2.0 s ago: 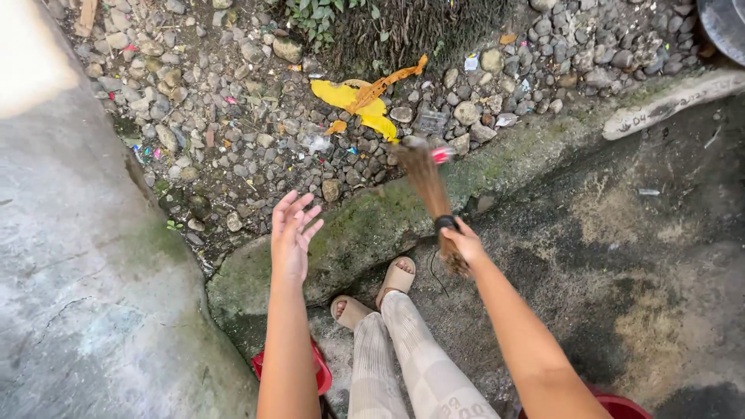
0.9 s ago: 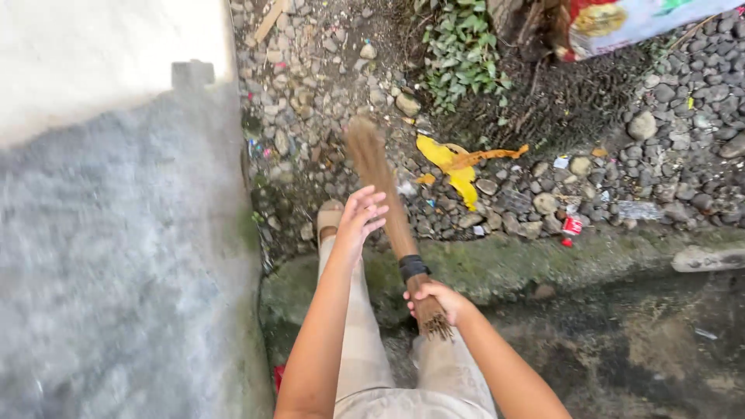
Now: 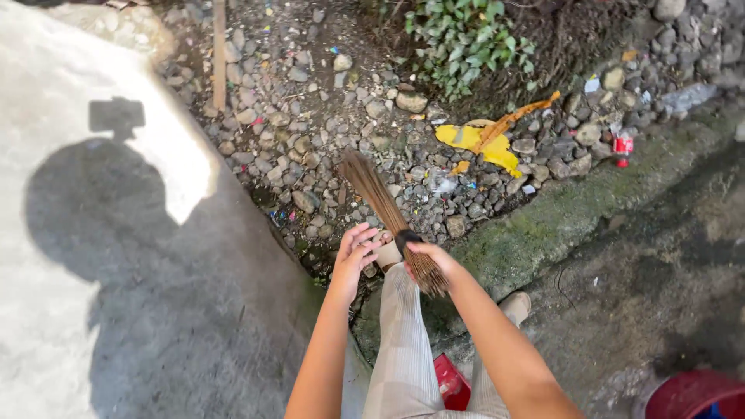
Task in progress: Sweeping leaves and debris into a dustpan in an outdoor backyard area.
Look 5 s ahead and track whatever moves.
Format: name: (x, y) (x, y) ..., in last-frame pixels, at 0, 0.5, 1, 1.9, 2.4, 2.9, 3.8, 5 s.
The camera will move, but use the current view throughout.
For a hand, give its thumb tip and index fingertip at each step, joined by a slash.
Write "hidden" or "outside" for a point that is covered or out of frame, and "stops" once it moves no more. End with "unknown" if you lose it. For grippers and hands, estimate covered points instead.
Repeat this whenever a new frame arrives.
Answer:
stick broom with black band: (391, 221) (392, 236) (417, 223) (509, 230) (483, 232) (451, 245) (542, 245) (532, 207)
broad yellow leaf: (501, 154) (501, 154) (501, 154) (505, 143) (531, 152) (531, 152) (521, 142) (617, 176)
curled yellow leaf: (459, 136) (459, 136) (459, 136) (459, 136) (459, 136) (459, 136) (459, 136) (573, 142)
long dried orange leaf: (514, 118) (514, 118) (514, 118) (514, 118) (514, 118) (514, 118) (514, 118) (574, 122)
left hand: (367, 244)/(367, 226) (376, 226)/(379, 209) (384, 224)/(385, 207) (409, 159)/(416, 139) (382, 169)/(388, 150) (399, 180)/(403, 161) (437, 180)/(443, 161) (541, 107)/(543, 90)
right hand: (412, 245)/(409, 256) (411, 271)/(412, 255) (430, 263)/(432, 247) (489, 263)/(507, 249) (488, 265)/(503, 250) (458, 281)/(467, 264) (529, 286)/(545, 273) (530, 236)/(526, 223)

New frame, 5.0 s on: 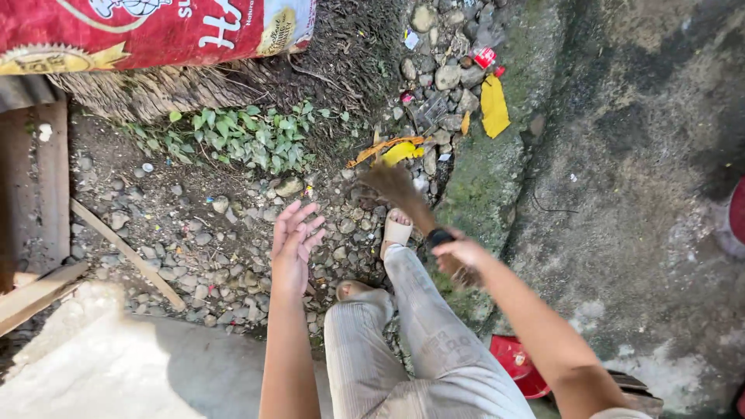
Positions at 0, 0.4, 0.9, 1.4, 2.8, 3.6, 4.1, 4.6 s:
stick broom with black band: (424, 219) (429, 227) (454, 192) (508, 130) (460, 140) (540, 115) (458, 261) (437, 229)
curled yellow leaf: (402, 152) (471, 80) stops
long dried orange leaf: (382, 147) (503, 39) (494, 27) stops
left hand: (301, 226)/(298, 203) (306, 222)/(305, 200) (319, 182)/(317, 160) (325, 193)/(325, 173) (337, 195)/(335, 175) (325, 193)/(323, 172) (318, 160)/(323, 140) (405, 90)/(414, 73)
right hand: (435, 252)/(435, 230) (452, 264)/(456, 234) (471, 243)/(480, 206) (518, 184)/(531, 144) (474, 168)/(480, 148) (543, 168)/(567, 139) (469, 278)/(461, 286) (420, 264)/(431, 251)

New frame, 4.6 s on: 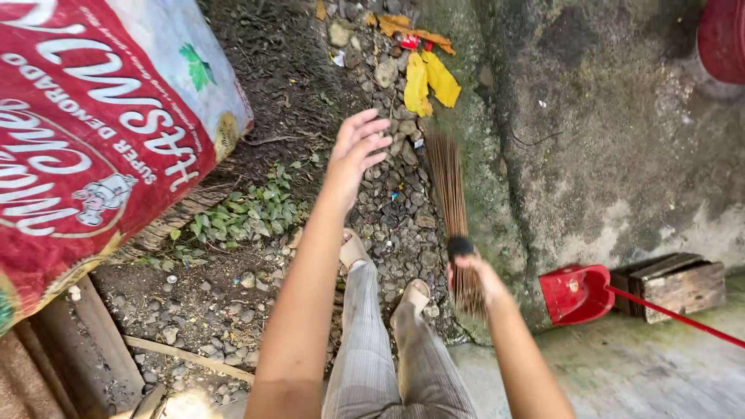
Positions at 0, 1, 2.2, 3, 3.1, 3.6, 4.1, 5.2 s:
stick broom with black band: (455, 221) (425, 218) (465, 165) (431, 56) (416, 45) outside (416, 24) (433, 41)
broad yellow leaf: (441, 79) (441, 79) (441, 79) outside outside stops
curled yellow leaf: (416, 84) (416, 84) (416, 84) outside outside outside stops
long dried orange leaf: (413, 31) (413, 31) (413, 31) outside outside outside stops
small plastic bottle with red label: (409, 42) (409, 42) (409, 42) (420, 19) (425, 26) stops
left hand: (374, 133)/(373, 113) (347, 104)/(350, 80) (334, 109)/(336, 87) (369, 45)/(364, 26) (367, 57)/(363, 41) (343, 76)/(335, 63) (343, 84)/(334, 69) (328, 84)/(317, 68)
right hand: (455, 260)/(459, 242) (428, 220)/(420, 224) (475, 170)/(463, 173) (447, 81)/(440, 86) (441, 84)/(437, 77) (457, 25)/(445, 23) (446, 35)/(438, 37) (468, 71)/(459, 47)

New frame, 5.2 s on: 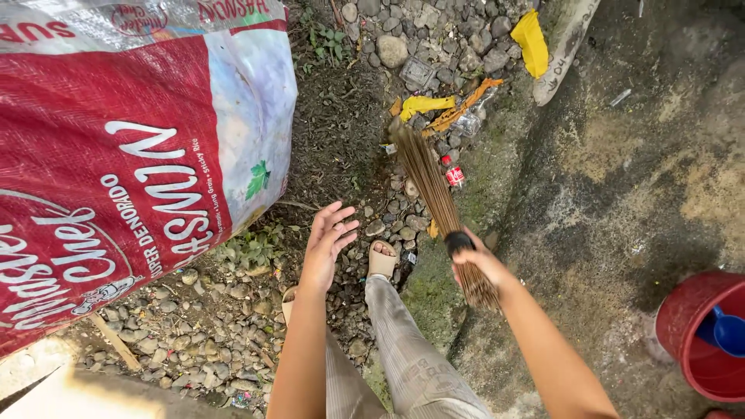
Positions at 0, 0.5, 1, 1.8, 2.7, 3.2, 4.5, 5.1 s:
stick broom with black band: (446, 216) (454, 207) (459, 213) (437, 282) (491, 275) (476, 286) (455, 334) (436, 341)
small orange leaf piece: (433, 228) (433, 228) (433, 228) (433, 228) (478, 170) hidden (477, 170) (477, 170)
left hand: (340, 226)/(340, 204) (338, 223)/(339, 202) (340, 228)/(340, 207) (325, 280)/(326, 254) (364, 324)/(360, 297) (459, 344)/(438, 319) outside/(400, 402) outside
right hand: (455, 262)/(464, 230) (470, 246)/(476, 217) (469, 269)/(482, 229) (452, 321)/(460, 288) (496, 306)/(504, 272) (496, 305)/(478, 288) (475, 340)/(472, 339) (437, 343)/(435, 345)

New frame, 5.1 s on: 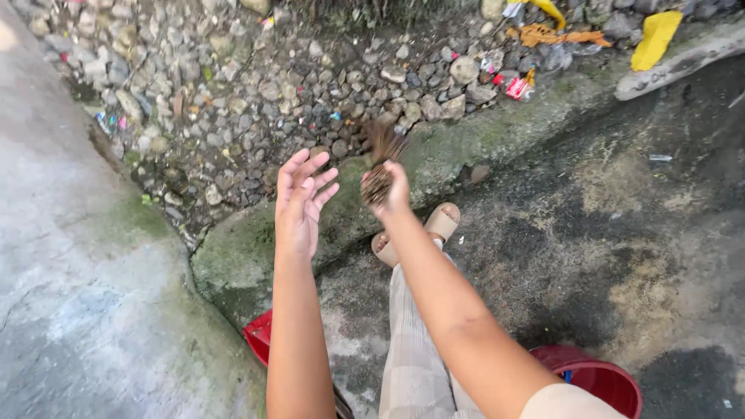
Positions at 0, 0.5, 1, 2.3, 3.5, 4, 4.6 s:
stick broom with black band: (381, 163) (385, 188) (404, 187) (412, 192) (428, 196) (487, 180) (660, 71)
long dried orange leaf: (560, 37) (560, 37) (560, 37) (560, 37) (560, 37) (560, 37) outside
left hand: (305, 182)/(301, 155) (302, 187)/(301, 160) (333, 184)/(329, 158) (353, 176)/(347, 151) (372, 178)/(365, 157) (403, 182)/(395, 161) (446, 173)/(437, 154)
right hand: (380, 165)/(375, 169) (393, 199)/(388, 195) (404, 201)/(407, 191) (404, 240)/(425, 213) (440, 224)/(446, 205) (494, 223)/(507, 193) (677, 112)/(671, 86)

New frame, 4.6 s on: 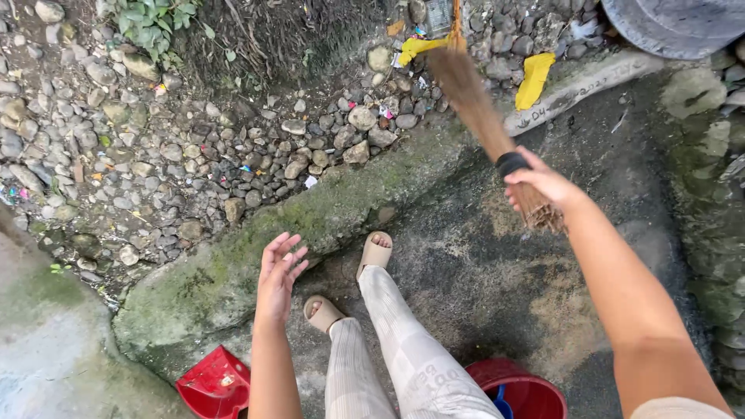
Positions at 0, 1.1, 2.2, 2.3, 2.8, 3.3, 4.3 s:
stick broom with black band: (496, 140) (452, 126) (284, 231) (250, 234) (101, 269) (124, 226) (105, 215)
curled yellow leaf: (419, 48) (420, 16) (424, 30) stops
long dried orange leaf: (456, 26) outside (427, 48) stops
left hand: (289, 256)/(286, 235) (284, 247)/(283, 226) (286, 275)/(278, 261) (262, 285)/(265, 270) (125, 297)/(134, 287) (166, 278)/(149, 259) (150, 265)/(117, 247)
right hand: (507, 181)/(512, 150) (445, 177)/(466, 147) (305, 264)/(309, 238) (283, 265)/(286, 232) (138, 284)/(162, 255) (249, 286)/(263, 275) (216, 299)/(226, 286)

